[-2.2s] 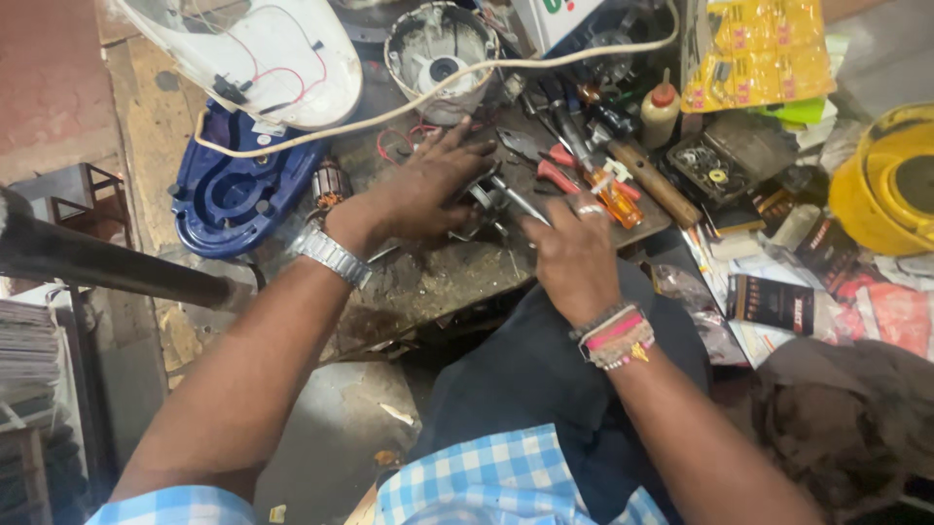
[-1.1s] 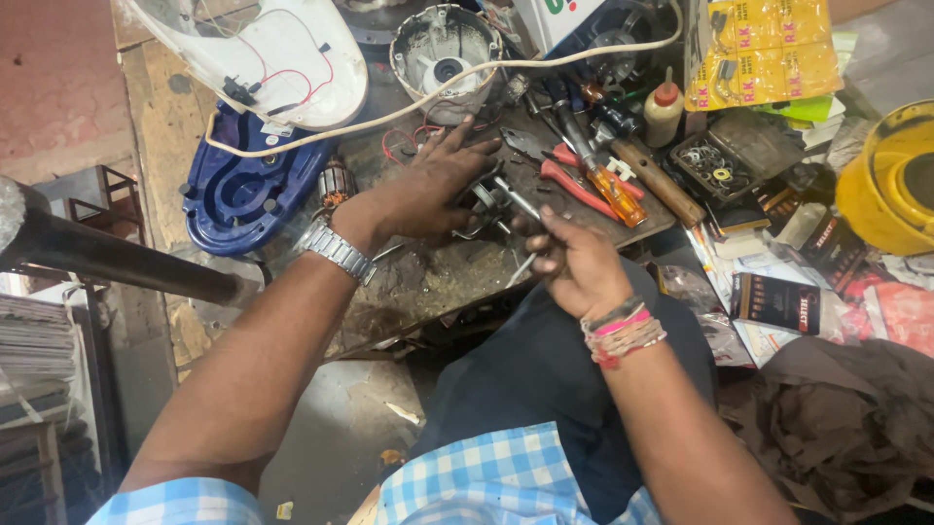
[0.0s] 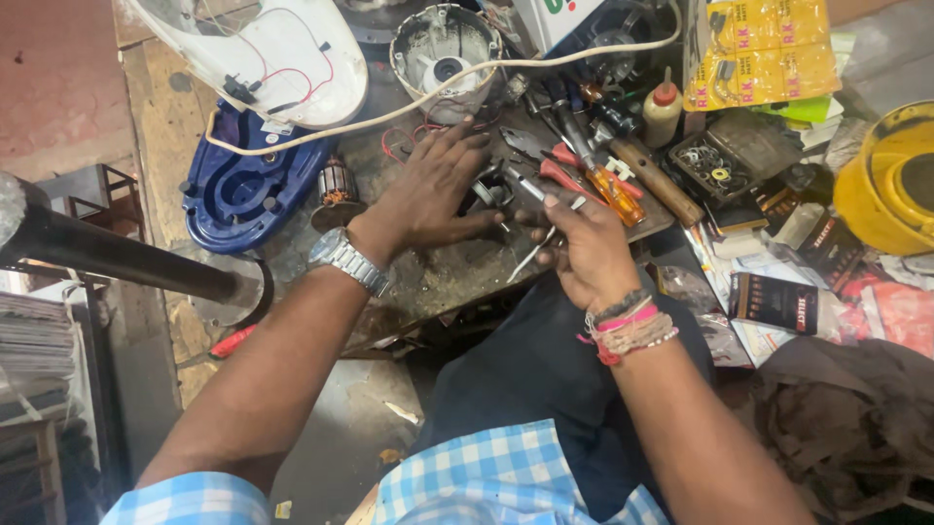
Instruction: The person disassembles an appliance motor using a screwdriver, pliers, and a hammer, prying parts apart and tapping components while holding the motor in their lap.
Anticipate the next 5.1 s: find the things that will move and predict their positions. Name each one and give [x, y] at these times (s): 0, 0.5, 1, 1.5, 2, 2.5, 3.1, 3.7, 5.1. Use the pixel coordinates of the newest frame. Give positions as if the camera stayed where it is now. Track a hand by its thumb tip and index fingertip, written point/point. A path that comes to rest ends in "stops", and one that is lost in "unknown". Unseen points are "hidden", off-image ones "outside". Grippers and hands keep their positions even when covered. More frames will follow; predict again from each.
T-handle socket wrench: [537, 195] [523, 200] [520, 187] [538, 204] [532, 184] [519, 189] [538, 256] [509, 241] [498, 244]
left hand: [497, 219]/[482, 152] [496, 207]/[467, 129] [486, 197]/[479, 153] [498, 189]/[484, 150] [503, 177]/[487, 141] [501, 176]/[487, 141] [498, 177]/[481, 139] [499, 167]/[483, 135] [501, 173]/[484, 144]
right hand: [551, 204]/[540, 194] [551, 202]/[542, 206] [523, 191]/[531, 132] [547, 180]/[662, 114] [516, 246]/[539, 204] [523, 211]/[542, 174] [547, 261]/[550, 263] [520, 238]/[514, 247] [513, 241]/[507, 243]

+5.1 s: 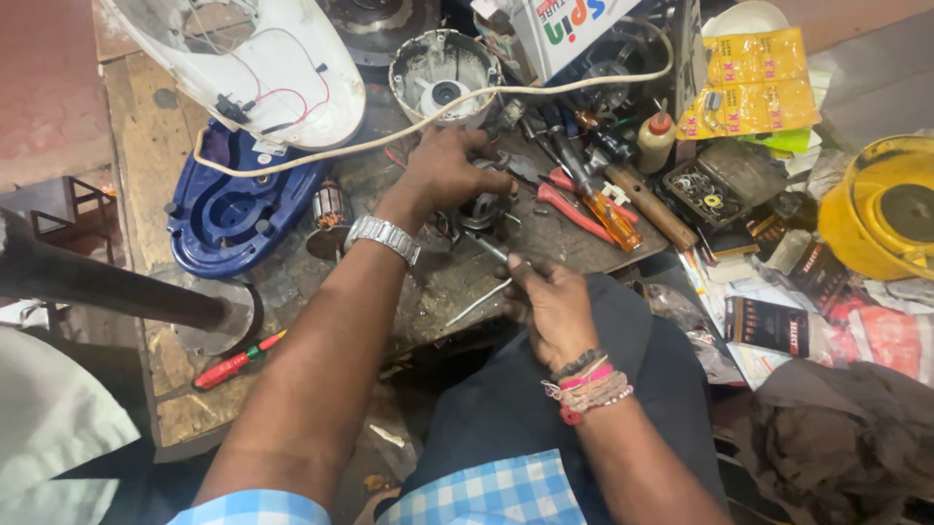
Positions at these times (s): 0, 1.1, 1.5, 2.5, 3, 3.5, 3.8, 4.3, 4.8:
T-handle socket wrench: [502, 260] [513, 267] [506, 256] [507, 250] [509, 261] [569, 203] [549, 205] [571, 198] [528, 232]
left hand: [506, 189]/[488, 161] [504, 187]/[490, 159] [505, 187]/[486, 161] [502, 184]/[485, 160] [508, 187]/[489, 162] [492, 156]/[481, 156] [495, 163]/[482, 160] stops
right hand: [517, 256]/[510, 258] [517, 270]/[511, 282] [522, 254]/[515, 265] [521, 260]/[606, 225] [510, 265]/[528, 238] [569, 215]/[565, 200] [560, 207]/[547, 197] [587, 246]/[567, 221] [543, 229]/[546, 202]

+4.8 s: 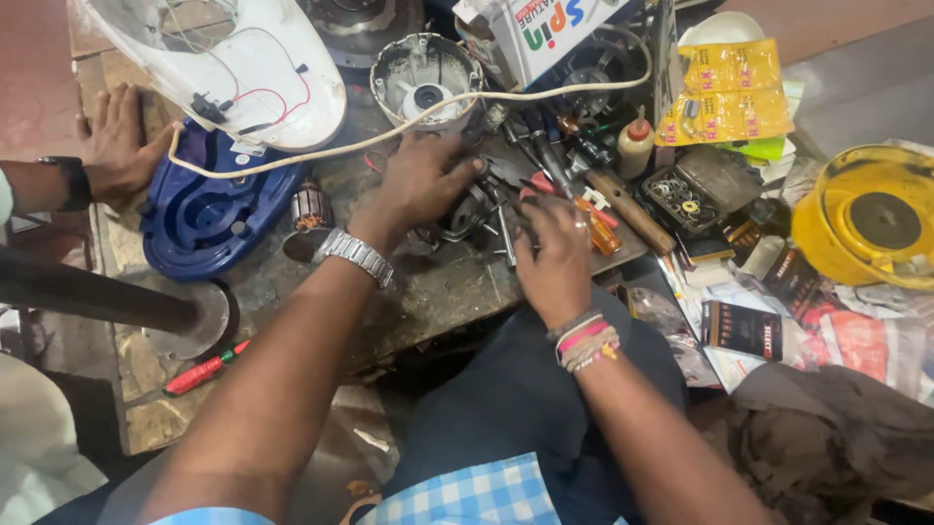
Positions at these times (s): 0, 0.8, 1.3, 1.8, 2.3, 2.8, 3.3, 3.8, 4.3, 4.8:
right hand: [521, 235]/[524, 208] [522, 212]/[504, 177] [498, 183]/[503, 181] [547, 224]/[550, 225] [457, 257]/[466, 259] [448, 243]/[459, 245] [446, 237]/[446, 241] [442, 239]/[447, 245] [442, 241]/[446, 248] [441, 237]/[447, 240]

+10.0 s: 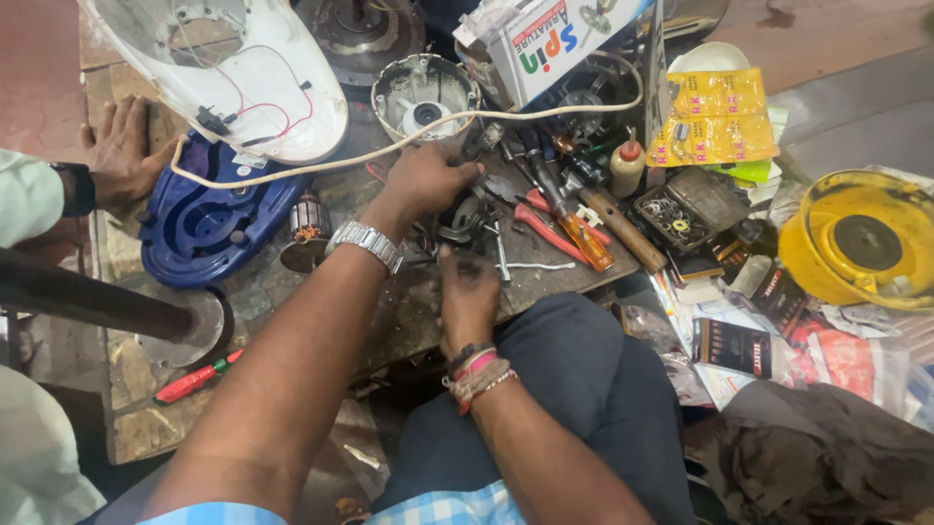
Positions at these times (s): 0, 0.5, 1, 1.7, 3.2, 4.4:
appliance motor: [460, 211] [459, 209] [459, 210] [458, 211] [451, 233] [456, 211]
metal motor end bracket: [466, 222] [464, 220] [463, 220] [462, 220] [452, 217] [474, 183]
left hand: [477, 169]/[461, 173] [477, 168]/[460, 170] [474, 168]/[459, 172] [479, 168]/[459, 176] [458, 265]/[446, 179] [466, 252]/[450, 167]
right hand: [446, 250]/[453, 260] [447, 258]/[462, 260] [454, 249]/[453, 257] [461, 268]/[457, 280] [479, 247]/[442, 185] [497, 204]/[473, 179]

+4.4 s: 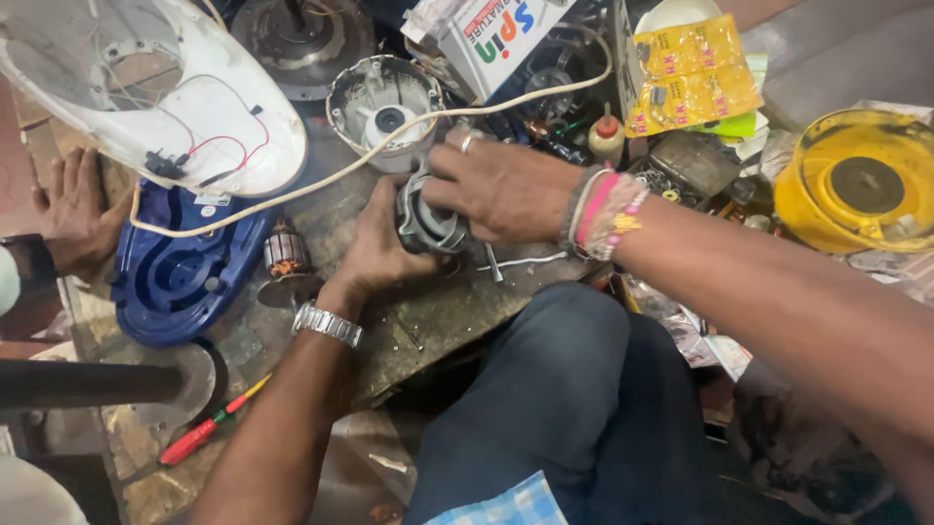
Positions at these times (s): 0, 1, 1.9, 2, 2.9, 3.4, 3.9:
appliance motor: [429, 220] [428, 211] [423, 205] [426, 206] [434, 200] stops
metal motor end bracket: [432, 210] [490, 245] stops
small metal washer: hidden hidden hidden [456, 183] [579, 249] [568, 210] hidden
right hand: [469, 210]/[441, 188] [457, 213]/[455, 187] [446, 195]/[440, 137] [453, 189]/[448, 131] [586, 250]/[586, 220] [579, 218]/[574, 206] [682, 165]/[688, 152]

